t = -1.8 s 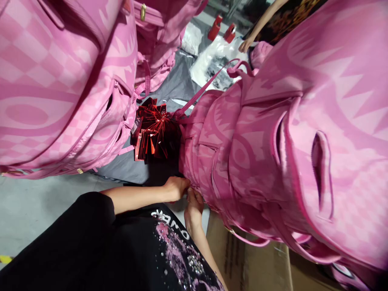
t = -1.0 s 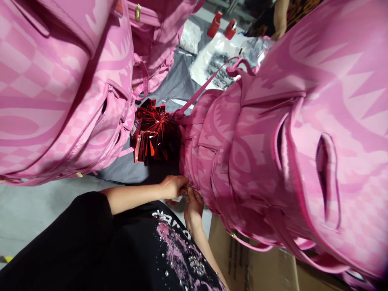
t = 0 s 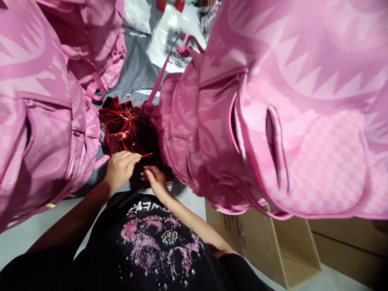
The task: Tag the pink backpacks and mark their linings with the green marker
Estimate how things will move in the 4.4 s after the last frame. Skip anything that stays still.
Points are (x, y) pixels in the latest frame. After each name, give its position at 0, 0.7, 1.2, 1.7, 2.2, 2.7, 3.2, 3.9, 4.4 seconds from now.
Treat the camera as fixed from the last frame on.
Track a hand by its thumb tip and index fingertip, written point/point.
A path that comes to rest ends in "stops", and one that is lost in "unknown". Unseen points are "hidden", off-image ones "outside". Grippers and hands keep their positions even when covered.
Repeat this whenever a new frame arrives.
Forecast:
red and black hang tag: (139, 159) (183, 193) (182, 195) (179, 200) (191, 197) (187, 193) (186, 191) (182, 188) (179, 186)
left hand: (137, 158)/(141, 158) (183, 192)/(188, 192) (185, 203)/(187, 194) (181, 189)/(180, 189) (192, 206)/(199, 205) (189, 204)/(191, 204) (188, 204)/(188, 205) (189, 203)/(188, 200) (189, 206)/(190, 210)
right hand: (147, 170)/(144, 168) (202, 208)/(200, 201) (211, 212)/(206, 209) (203, 217)/(199, 215) (200, 212)/(195, 208) (200, 204)/(196, 202) (196, 204)/(192, 204) stops

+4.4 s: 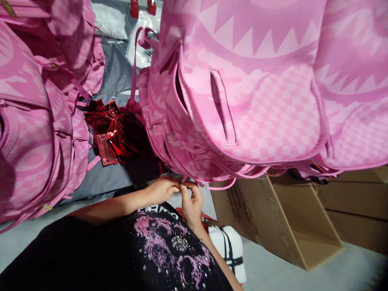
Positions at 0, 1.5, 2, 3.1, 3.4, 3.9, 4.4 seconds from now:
red and black hang tag: (166, 171) (160, 169) (161, 169) (158, 170) stops
left hand: (177, 189)/(179, 193) (178, 188)/(181, 185) (176, 187)/(179, 187) (176, 187)/(178, 186) (176, 186)/(177, 185) (175, 186)/(176, 185) (132, 142)/(137, 142)

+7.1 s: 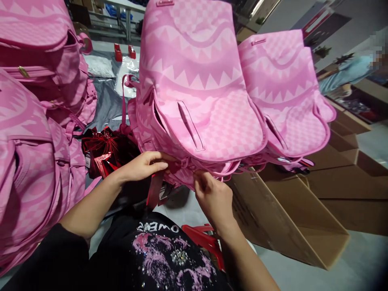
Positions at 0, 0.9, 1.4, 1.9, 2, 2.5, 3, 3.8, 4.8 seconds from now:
red and black hang tag: (156, 189) (163, 186) (165, 186) (169, 176) (173, 175) (175, 189) (176, 189) (172, 189) hidden
left hand: (171, 166)/(175, 165) (165, 187)/(171, 175) (168, 177)/(176, 173) (173, 182)/(179, 176) (169, 180)/(176, 175) (180, 184)/(183, 182) (176, 178)/(177, 182) (175, 177)/(174, 180) (174, 177)/(173, 181)
right hand: (197, 177)/(195, 179) (193, 174)/(190, 176) (190, 174)/(194, 189) (191, 176)/(198, 196) (191, 176)/(197, 195) (186, 174)/(185, 178) (183, 173)/(181, 174) (182, 175)/(180, 175) (183, 176)/(182, 179)

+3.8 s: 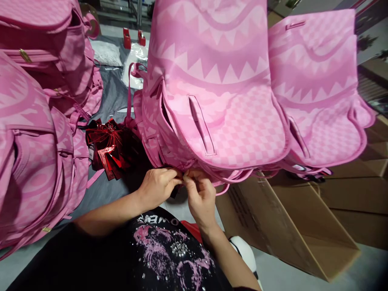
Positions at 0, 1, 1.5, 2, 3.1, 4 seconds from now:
red and black hang tag: (175, 191) hidden hidden (162, 170) (160, 169) (157, 173)
left hand: (178, 178)/(178, 182) (177, 179)/(176, 183) (180, 180)/(180, 182) (181, 181)/(181, 182) (183, 180)/(182, 180) (183, 180)/(184, 176)

